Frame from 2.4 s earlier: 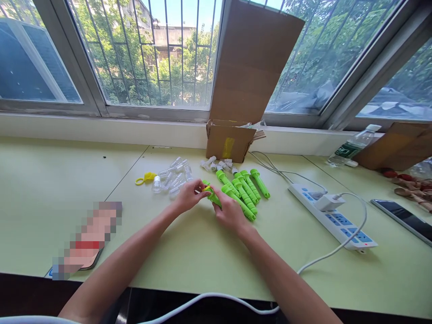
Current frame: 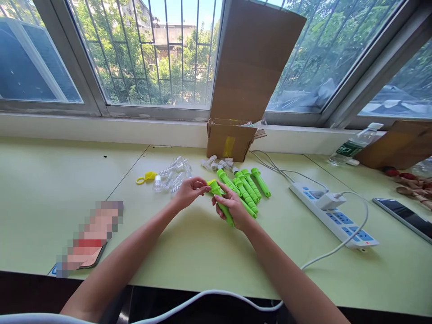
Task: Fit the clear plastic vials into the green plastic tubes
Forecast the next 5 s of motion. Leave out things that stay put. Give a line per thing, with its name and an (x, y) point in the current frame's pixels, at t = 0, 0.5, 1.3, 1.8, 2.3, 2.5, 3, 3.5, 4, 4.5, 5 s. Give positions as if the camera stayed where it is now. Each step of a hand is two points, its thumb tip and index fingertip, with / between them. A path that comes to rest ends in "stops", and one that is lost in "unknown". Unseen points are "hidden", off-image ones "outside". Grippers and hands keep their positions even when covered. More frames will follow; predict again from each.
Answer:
right hand: (216, 197)/(215, 180) (217, 194)/(212, 189) (211, 196)/(211, 190) (212, 195)/(212, 194) (215, 194)/(214, 196) (216, 194)/(214, 198) (214, 195)/(212, 201) (213, 198)/(214, 200) (212, 198)/(215, 201) (218, 194)/(215, 197) (213, 194)/(213, 196)

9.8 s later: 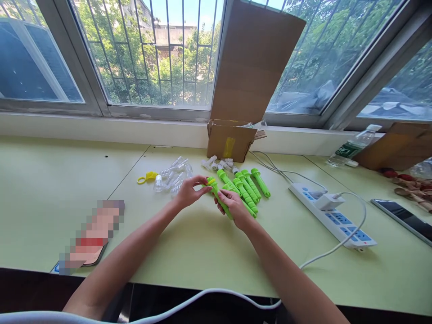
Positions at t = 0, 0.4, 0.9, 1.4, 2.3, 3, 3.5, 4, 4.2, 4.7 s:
right hand: (217, 193)/(217, 201) (217, 193)/(218, 194) (217, 191)/(217, 199) (214, 195)/(216, 198) (214, 194)/(218, 196) (215, 193)/(216, 196) (217, 191)/(215, 198) (214, 195)/(219, 193) (215, 194)/(218, 195) (215, 193)/(214, 197)

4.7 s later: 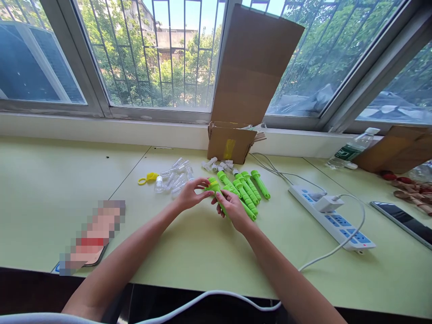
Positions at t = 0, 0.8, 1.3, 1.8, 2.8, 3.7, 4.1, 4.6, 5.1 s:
yellow plastic collar: (213, 183) (213, 183) (213, 183) (212, 184) (222, 178) (216, 182) stops
left hand: (214, 194)/(212, 185) (213, 195)/(213, 185) (214, 196)/(212, 185) (213, 194)/(212, 185) (222, 212)/(221, 206) (212, 196)/(212, 185) stops
right hand: (216, 194)/(214, 199) (216, 194)/(216, 196) (218, 192)/(216, 199) (217, 193)/(216, 197) (224, 187)/(226, 192) (222, 189)/(219, 196) stops

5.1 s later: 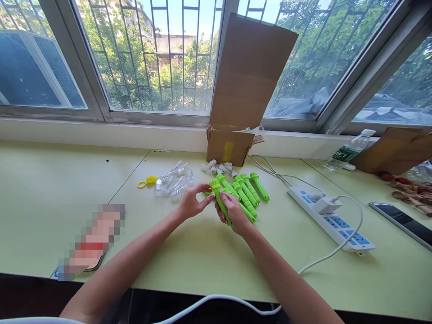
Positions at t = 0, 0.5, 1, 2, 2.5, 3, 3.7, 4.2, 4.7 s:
green plastic tube: (222, 203) (224, 204) (219, 199) (223, 193) (229, 190) (229, 188) (228, 189) (222, 190) (218, 193)
yellow plastic collar: (216, 186) (217, 185) (215, 188) (220, 183) (229, 181) (229, 180) (227, 180) (218, 183) (212, 188)
small white translucent insert: hidden hidden hidden (205, 168) (205, 168) (205, 168) (214, 163) (196, 174) (196, 181)
left hand: (214, 198)/(213, 189) (215, 198)/(214, 188) (214, 202)/(218, 190) (201, 184)/(199, 185) (209, 194)/(205, 175) (208, 172)/(210, 168) (205, 172)/(209, 167) (199, 173)/(195, 172) (200, 180)/(197, 181)
right hand: (220, 193)/(218, 201) (222, 191)/(219, 203) (212, 199)/(215, 195) (216, 196)/(220, 194) (223, 192)/(225, 194) (223, 192)/(225, 194) (222, 192)/(224, 195) (216, 196)/(217, 193) (216, 198)/(215, 192)

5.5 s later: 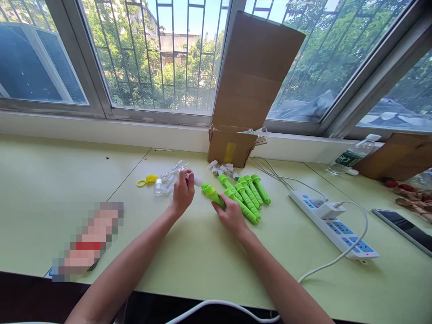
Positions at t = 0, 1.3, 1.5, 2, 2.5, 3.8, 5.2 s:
small white translucent insert: (197, 182) (201, 187) (200, 187) (201, 185) (203, 183) (208, 183) (202, 188)
clear plastic vial: hidden hidden hidden hidden hidden (188, 188) (196, 182)
left hand: (192, 176)/(192, 175) (202, 182)/(201, 185) (202, 182)/(201, 185) (206, 186)/(201, 177) (208, 185)/(201, 176) (189, 196)/(188, 195) (206, 185)/(202, 181)

